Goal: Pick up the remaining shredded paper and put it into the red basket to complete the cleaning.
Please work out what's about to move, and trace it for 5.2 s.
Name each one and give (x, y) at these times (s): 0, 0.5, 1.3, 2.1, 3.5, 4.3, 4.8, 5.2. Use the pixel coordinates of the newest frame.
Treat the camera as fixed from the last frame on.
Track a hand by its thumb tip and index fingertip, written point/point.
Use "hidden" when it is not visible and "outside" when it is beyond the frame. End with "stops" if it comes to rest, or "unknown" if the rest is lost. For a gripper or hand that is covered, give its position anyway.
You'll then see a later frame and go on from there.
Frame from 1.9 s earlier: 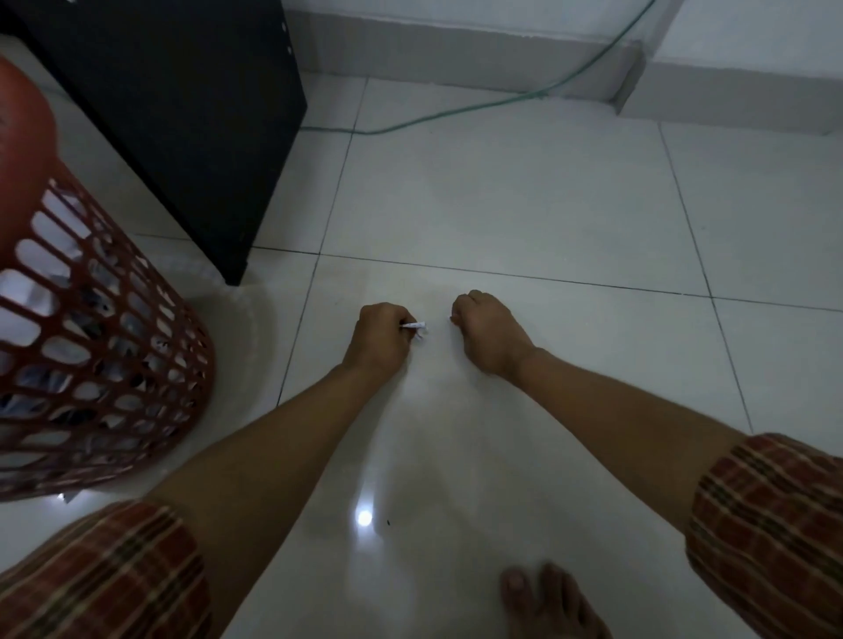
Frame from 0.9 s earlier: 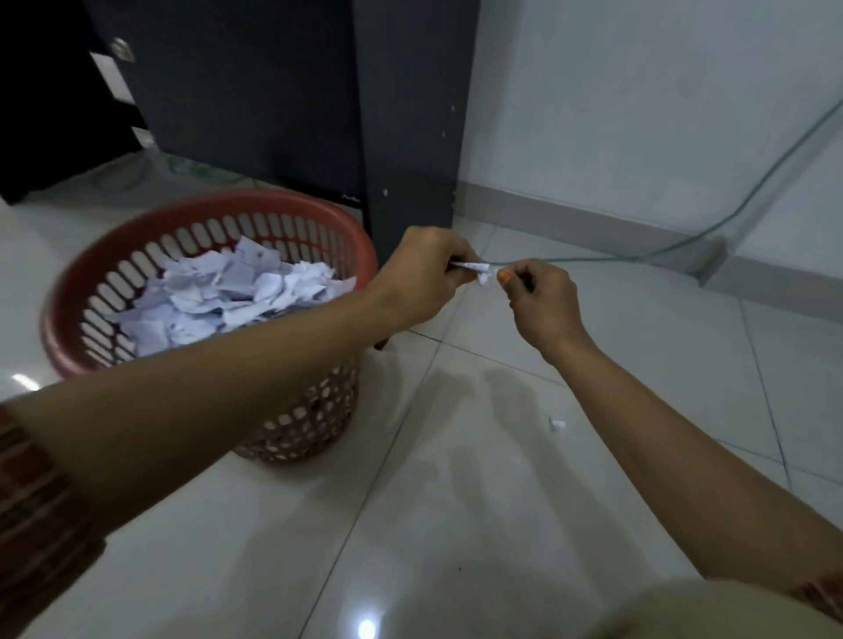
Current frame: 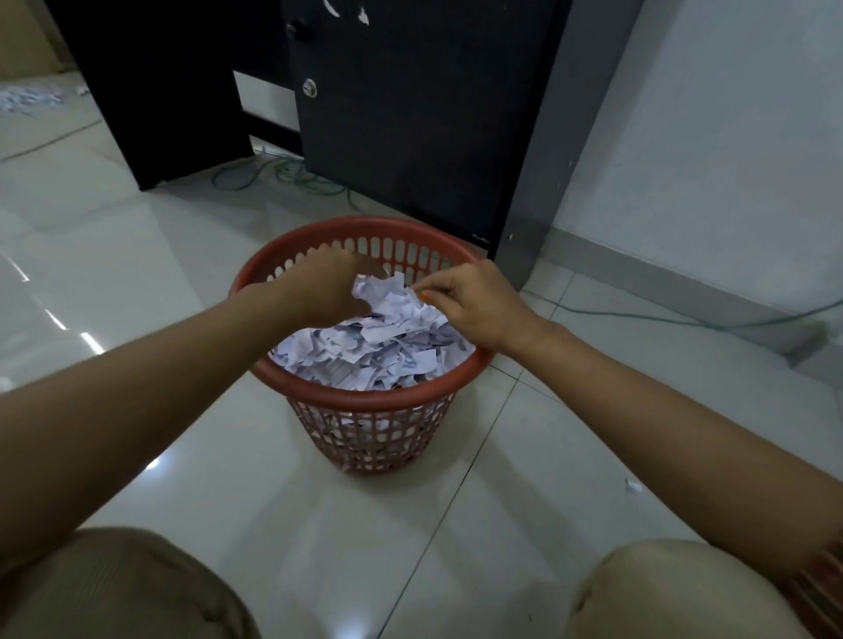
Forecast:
left hand: (366, 304)/(381, 267) (392, 276)/(402, 272) (533, 280)/(539, 277) (563, 477)/(564, 461) (559, 446)/(555, 445) (550, 449)/(561, 444) (561, 432)/(568, 436) (578, 369)/(575, 375)
right hand: (422, 291)/(413, 287) (455, 297)/(446, 294) (552, 315)/(548, 314) (640, 493)/(643, 488) (636, 482)/(627, 479) (646, 507)/(636, 508) (668, 476)/(660, 478) (649, 363)/(637, 365)

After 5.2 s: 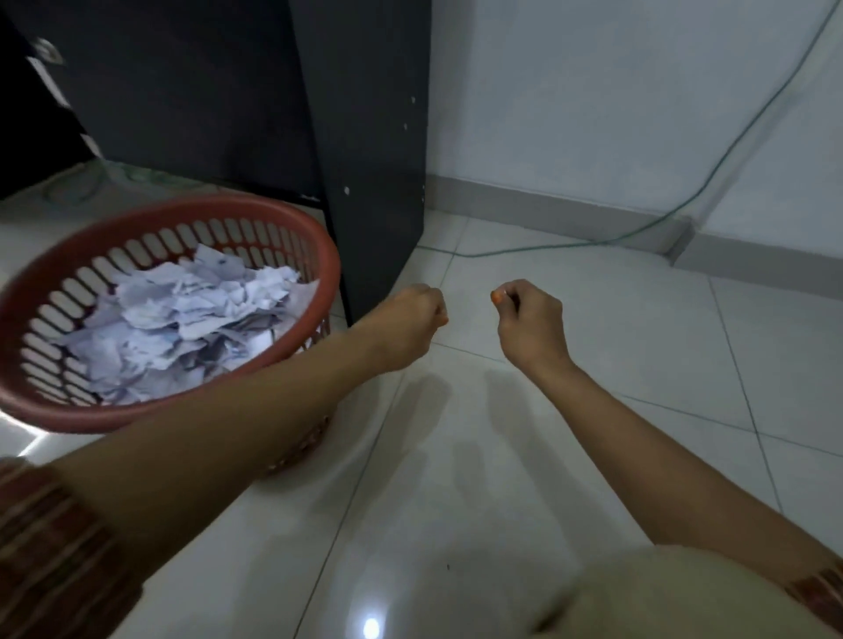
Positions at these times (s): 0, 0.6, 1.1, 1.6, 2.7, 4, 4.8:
left hand: (437, 316)/(433, 322) (200, 253)/(204, 264) (224, 275)/(235, 269) (347, 256)/(354, 255) (449, 336)/(448, 327) (422, 316)/(426, 306) (262, 278)/(270, 276)
right hand: (504, 293)/(496, 297) (266, 241)/(260, 243) (298, 256)/(282, 254) (388, 278)/(390, 282) (475, 386)/(475, 392) (493, 399)/(492, 393) (307, 244)/(304, 258)

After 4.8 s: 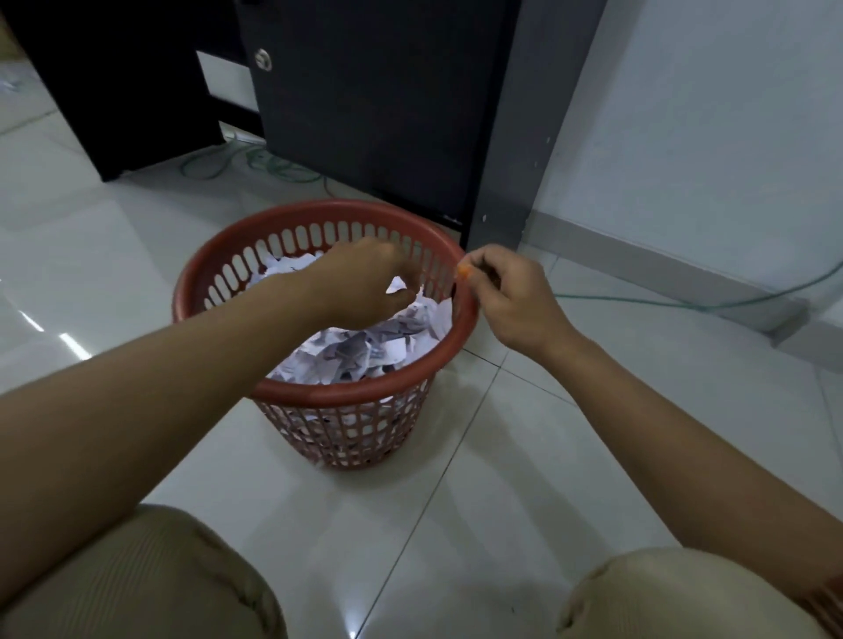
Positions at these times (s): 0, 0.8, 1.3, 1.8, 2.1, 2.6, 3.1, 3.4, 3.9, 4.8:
red plastic basket: (329, 336) (355, 345) (453, 386) (539, 392) (584, 392) (583, 387) (615, 376) (642, 370) (641, 340) (636, 298)
left hand: (416, 289)/(418, 288) (420, 294)/(422, 291) (478, 312)/(480, 312) (526, 320)/(527, 312) (542, 321)/(537, 317) (570, 319)/(552, 319) (600, 288)/(590, 295) (626, 268)/(622, 279) (650, 284)/(636, 290) (652, 289)/(616, 277)
right hand: (465, 266)/(458, 279) (455, 307)/(474, 351) (559, 340)/(571, 364) (636, 339)/(676, 379) (676, 330)/(686, 349) (644, 334)/(640, 330) (627, 418)/(617, 357) (672, 410)/(651, 350) (717, 376)/(687, 342) (687, 303)/(684, 283)

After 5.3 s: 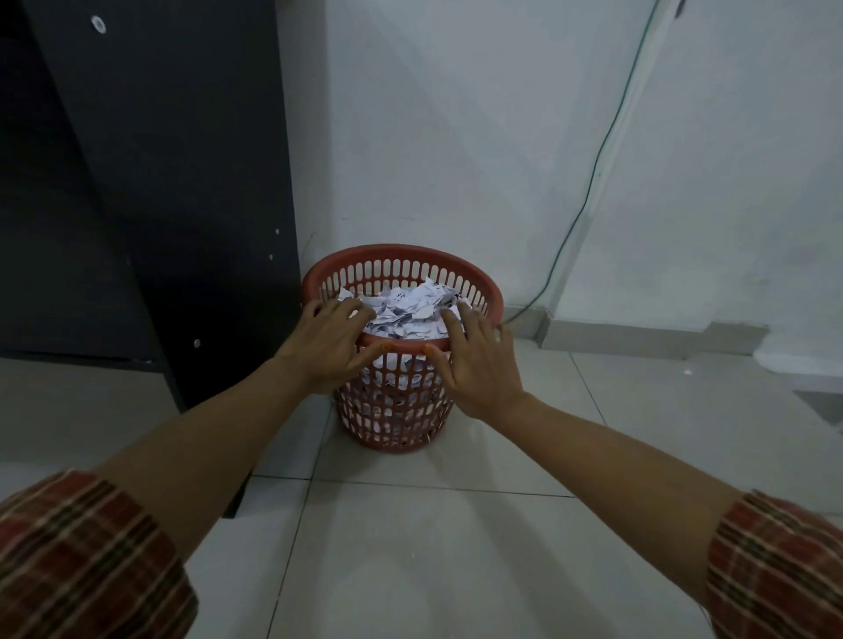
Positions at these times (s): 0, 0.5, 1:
red plastic basket: (399, 345) (402, 337) (411, 310)
left hand: (387, 339)/(373, 310) (378, 400)/(369, 346) (404, 371)/(399, 304)
right hand: (428, 343)/(447, 312) (431, 391)/(422, 336) (420, 364)/(437, 299)

